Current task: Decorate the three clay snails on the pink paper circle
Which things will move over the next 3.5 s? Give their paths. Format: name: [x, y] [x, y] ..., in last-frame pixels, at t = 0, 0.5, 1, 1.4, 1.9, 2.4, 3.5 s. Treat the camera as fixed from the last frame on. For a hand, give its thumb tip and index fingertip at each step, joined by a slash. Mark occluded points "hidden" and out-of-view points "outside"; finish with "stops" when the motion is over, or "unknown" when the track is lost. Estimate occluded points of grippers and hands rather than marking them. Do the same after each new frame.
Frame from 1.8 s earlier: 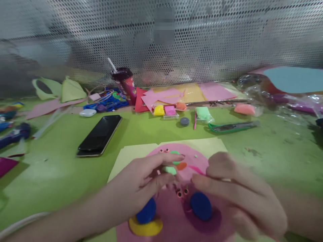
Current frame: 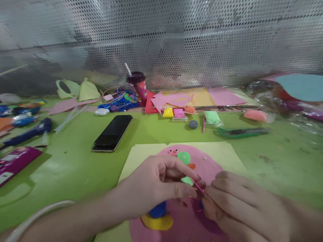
pink plastic sculpting tool: [202, 192] [205, 187] [218, 170] [226, 160] [233, 192] [236, 187] [219, 157]
small light green clay lump: [187, 181] [186, 177] [181, 169] [174, 166] [177, 177] [184, 175] hidden
left hand: [200, 193]/[201, 182] [196, 188]/[200, 174] [189, 176]/[202, 165] [177, 172]/[197, 161] [175, 185]/[203, 175] [194, 182]/[206, 174] [179, 147]/[170, 158]
right hand: [221, 208]/[204, 215] [227, 206]/[203, 208] unknown

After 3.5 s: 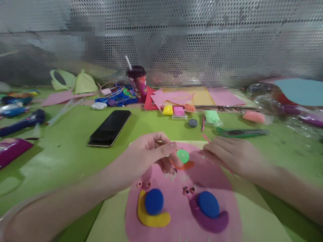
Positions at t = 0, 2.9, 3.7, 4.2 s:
pink plastic sculpting tool: [218, 156] [221, 151] [234, 141] [234, 142]
left hand: [179, 144]/[170, 155] [161, 145]/[163, 140] [150, 150]/[165, 144] [151, 151]/[165, 146]
right hand: [209, 152]/[206, 154] [219, 150]/[204, 131] [213, 136]/[214, 136] [219, 132]/[210, 133]

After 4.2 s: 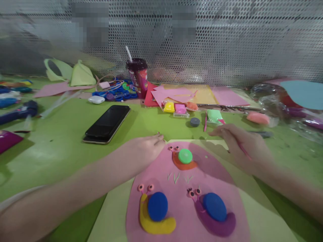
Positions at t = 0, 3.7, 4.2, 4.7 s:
pink plastic sculpting tool: [239, 145] [242, 187] [263, 183] [289, 179]
right hand: [223, 133]/[214, 134] [207, 185]/[195, 188] unknown

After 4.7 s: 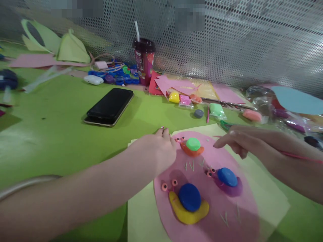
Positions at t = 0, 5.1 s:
pink plastic sculpting tool: [295, 156] [223, 162]
left hand: [153, 146]/[172, 140] [181, 185]/[188, 183]
right hand: [234, 136]/[224, 150] [249, 196]/[227, 185]

